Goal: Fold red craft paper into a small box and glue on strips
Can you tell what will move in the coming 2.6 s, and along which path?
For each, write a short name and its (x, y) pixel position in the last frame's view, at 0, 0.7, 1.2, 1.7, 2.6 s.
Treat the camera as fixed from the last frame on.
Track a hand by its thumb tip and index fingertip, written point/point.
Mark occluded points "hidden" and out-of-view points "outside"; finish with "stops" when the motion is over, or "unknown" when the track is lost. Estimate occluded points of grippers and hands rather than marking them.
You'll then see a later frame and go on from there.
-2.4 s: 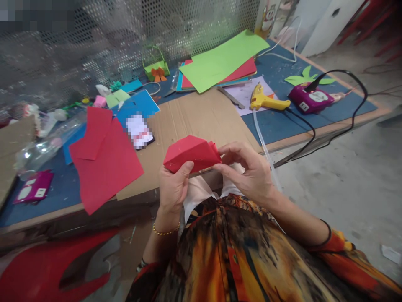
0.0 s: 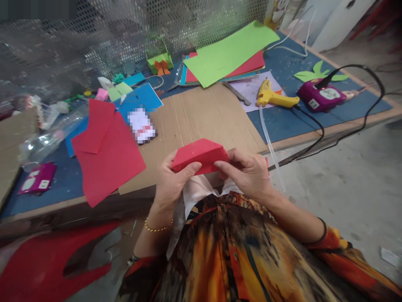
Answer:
folded red paper box: (200, 157) (202, 150) (210, 168) (211, 177) (210, 178)
left hand: (204, 161)/(197, 152) (208, 151)/(202, 147) (220, 178)/(222, 156) (207, 177)/(200, 177) (211, 182)/(209, 176)
right hand: (213, 161)/(221, 169) (229, 155)/(230, 151) (232, 164)/(233, 166) (234, 172)/(229, 175) (230, 173)/(233, 168)

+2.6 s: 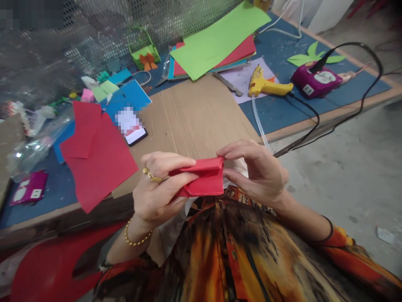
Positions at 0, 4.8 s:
folded red paper box: (201, 177) (205, 165)
yellow hot glue gun: (265, 84) (319, 158)
left hand: (203, 180)/(200, 175) (213, 166)/(212, 159)
right hand: (222, 170)/(223, 165) (300, 180)/(290, 173)

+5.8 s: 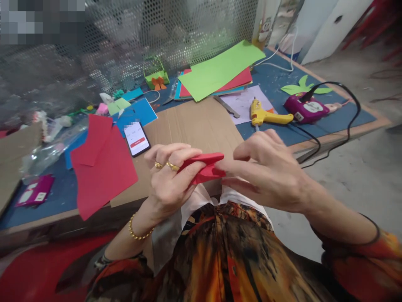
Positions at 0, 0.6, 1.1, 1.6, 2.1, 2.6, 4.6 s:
folded red paper box: (202, 167) (210, 174) (211, 176) (213, 183) (217, 179) (192, 161) (176, 155)
left hand: (207, 166)/(208, 164) (213, 171)/(212, 172) (210, 183)/(210, 169) (197, 180)/(203, 180) (192, 182)/(201, 185) (180, 166)/(182, 167) (176, 164)/(171, 148)
right hand: (228, 169)/(223, 168) (225, 170)/(231, 182) (230, 171)/(236, 185) (237, 174)/(229, 181) (235, 176)/(228, 177) (279, 122)/(276, 118) unknown

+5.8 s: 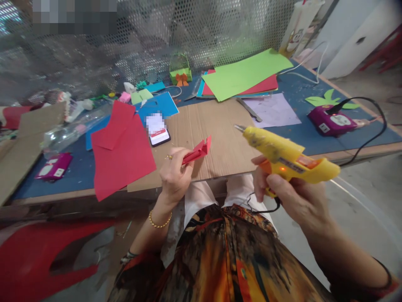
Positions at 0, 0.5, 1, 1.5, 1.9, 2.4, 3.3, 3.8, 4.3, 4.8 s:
folded red paper box: (197, 153) (202, 146) (212, 156) (220, 167) (222, 172) (225, 176) (228, 163) (217, 150) (219, 150) (218, 132)
yellow hot glue gun: (286, 158) (277, 119) (284, 122) stops
left hand: (190, 156)/(195, 154) (197, 153)/(190, 150) (211, 161)/(212, 157) (215, 167)/(219, 163) (217, 172)/(224, 168) (223, 182)/(228, 173) (213, 171)/(216, 164) (208, 150)/(206, 150) (215, 147)/(211, 144) (230, 150)/(228, 139)
right hand: (268, 171)/(255, 163) (279, 125)/(288, 127) (225, 166)/(224, 157) (228, 165)/(236, 168) (225, 169)/(231, 174) (222, 171)/(236, 179) (236, 174)/(232, 143) unknown

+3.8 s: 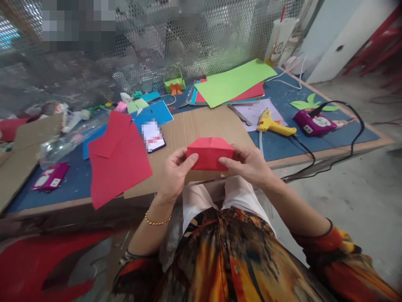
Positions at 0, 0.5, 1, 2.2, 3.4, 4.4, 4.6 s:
folded red paper box: (210, 154) (212, 154) (211, 137) (212, 140) (207, 146) stops
left hand: (201, 154)/(200, 154) (208, 151)/(205, 149) (221, 154)/(221, 143) (207, 142)/(207, 138) (194, 142)/(197, 141) (196, 138)/(198, 146) (195, 138)/(198, 148)

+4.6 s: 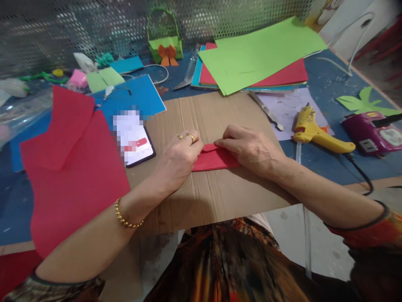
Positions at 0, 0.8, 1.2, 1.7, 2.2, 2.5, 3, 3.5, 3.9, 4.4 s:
left hand: (199, 143)/(202, 155) (197, 147)/(201, 157) (198, 148)/(202, 154) (206, 153)/(211, 149) (205, 152)/(209, 153) (181, 134)/(194, 133) (196, 151)/(202, 150) (199, 148)/(203, 148) (201, 145)/(202, 151) (200, 151)/(211, 150)
right hand: (226, 146)/(222, 154) (234, 149)/(219, 147) (234, 160)/(224, 155) (234, 161)/(226, 155) (221, 156)/(216, 154) (220, 160)/(217, 155) (230, 151)/(224, 152) (227, 154)/(224, 151) (223, 157)/(222, 152) (223, 162)/(222, 154)

